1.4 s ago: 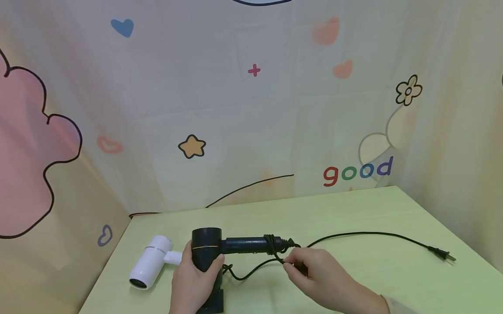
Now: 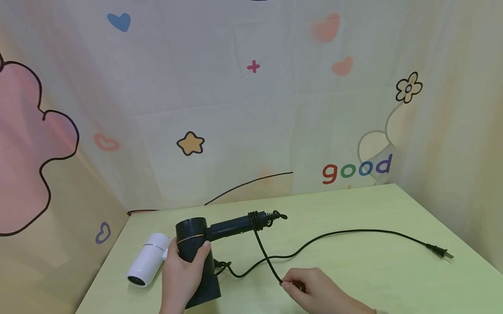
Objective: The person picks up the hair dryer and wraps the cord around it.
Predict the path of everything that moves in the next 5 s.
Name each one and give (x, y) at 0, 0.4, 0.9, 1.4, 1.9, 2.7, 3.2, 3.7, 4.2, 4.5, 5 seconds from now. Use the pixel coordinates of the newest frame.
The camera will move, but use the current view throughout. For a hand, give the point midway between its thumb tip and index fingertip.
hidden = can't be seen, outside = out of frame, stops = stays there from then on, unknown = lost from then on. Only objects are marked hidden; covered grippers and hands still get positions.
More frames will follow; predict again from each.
black hair dryer with cord: (206, 235) (211, 237) (217, 238) (223, 242) (223, 244) (225, 248) (230, 254) (234, 261) stops
left hand: (201, 232) (201, 234) (208, 234) (212, 237) (212, 238) (214, 241) (219, 246) (223, 251) (228, 253) stops
right hand: (283, 277) (281, 271) (283, 269) (286, 263) (287, 255) (291, 249) (297, 241) (299, 231) (296, 223) (294, 218) (290, 219)

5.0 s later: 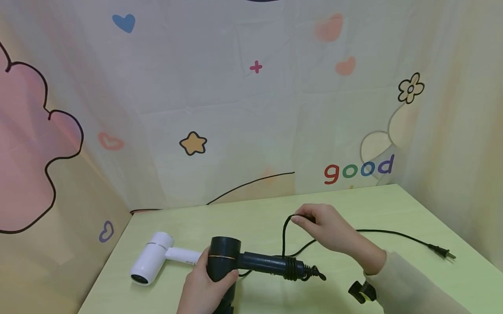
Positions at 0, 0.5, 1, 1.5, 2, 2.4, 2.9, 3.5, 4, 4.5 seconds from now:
black hair dryer with cord: (237, 261) (234, 254) (232, 251) (229, 248) (227, 240) (223, 238) (219, 238) (222, 238) (228, 241) (232, 246)
left hand: (229, 250) (225, 245) (222, 243) (218, 240) (217, 234) (213, 232) (211, 233) (213, 233) (219, 235) (221, 238)
right hand: (292, 218) (289, 228) (286, 240) (286, 250) (288, 259) (284, 268) (278, 269) (278, 268) (283, 263) (290, 249)

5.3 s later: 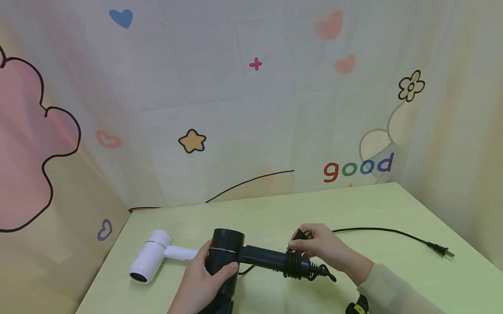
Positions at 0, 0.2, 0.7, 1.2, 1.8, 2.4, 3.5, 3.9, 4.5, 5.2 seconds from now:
black hair dryer with cord: (240, 254) (243, 257) (246, 259) (244, 254) (243, 247) (254, 243) (280, 231) (291, 216) (316, 198) (332, 192)
left hand: (231, 242) (236, 244) (238, 245) (235, 241) (234, 236) (247, 236) (237, 226) (211, 224) (165, 239) (163, 241)
right hand: (291, 238) (290, 238) (291, 242) (279, 253) (282, 248) (292, 239) (307, 240) (309, 239) (328, 223) (340, 208)

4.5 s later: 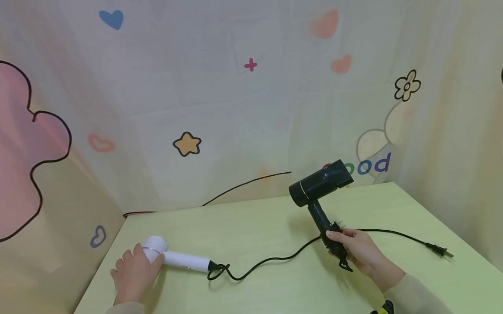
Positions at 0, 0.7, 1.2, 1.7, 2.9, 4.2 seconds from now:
black hair dryer with cord: (314, 200) (330, 192) (330, 192) (327, 191) (331, 192) (335, 193)
right hand: (326, 226) (338, 209) (341, 208) (338, 212) (340, 214) (345, 212)

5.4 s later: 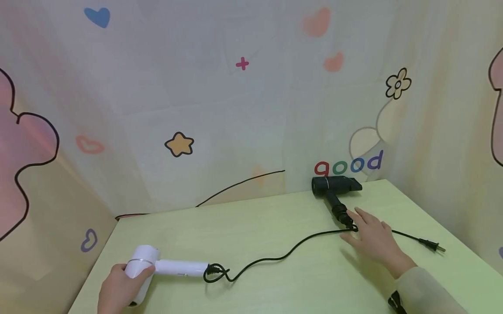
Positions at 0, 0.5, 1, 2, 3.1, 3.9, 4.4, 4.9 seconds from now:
white hair dryer with black cord: (155, 265) (161, 258) (170, 250) (182, 242) (195, 235) (230, 266) (236, 290) (233, 287)
left hand: (151, 258) (155, 250) (163, 243) (171, 236) (189, 234) (225, 254) (233, 272) (229, 266)
right hand: (340, 218) (317, 230) (294, 241) (255, 264) (250, 268) unknown

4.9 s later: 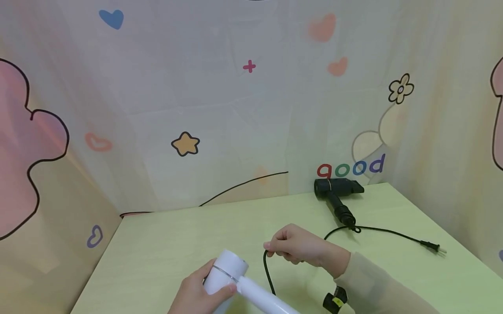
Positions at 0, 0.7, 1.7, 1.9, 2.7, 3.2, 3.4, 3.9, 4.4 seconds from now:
white hair dryer with black cord: (238, 283) (226, 267) (210, 245) (204, 241) (206, 239) (212, 243) (213, 245) (217, 249) (219, 255)
left hand: (233, 264) (217, 251) (200, 240) (195, 238) (197, 234) (204, 237) (205, 238) (209, 240) (212, 243)
right hand: (270, 246) (264, 253) (257, 262) (256, 268) (257, 272) (265, 272) (268, 270) (277, 261) (284, 247)

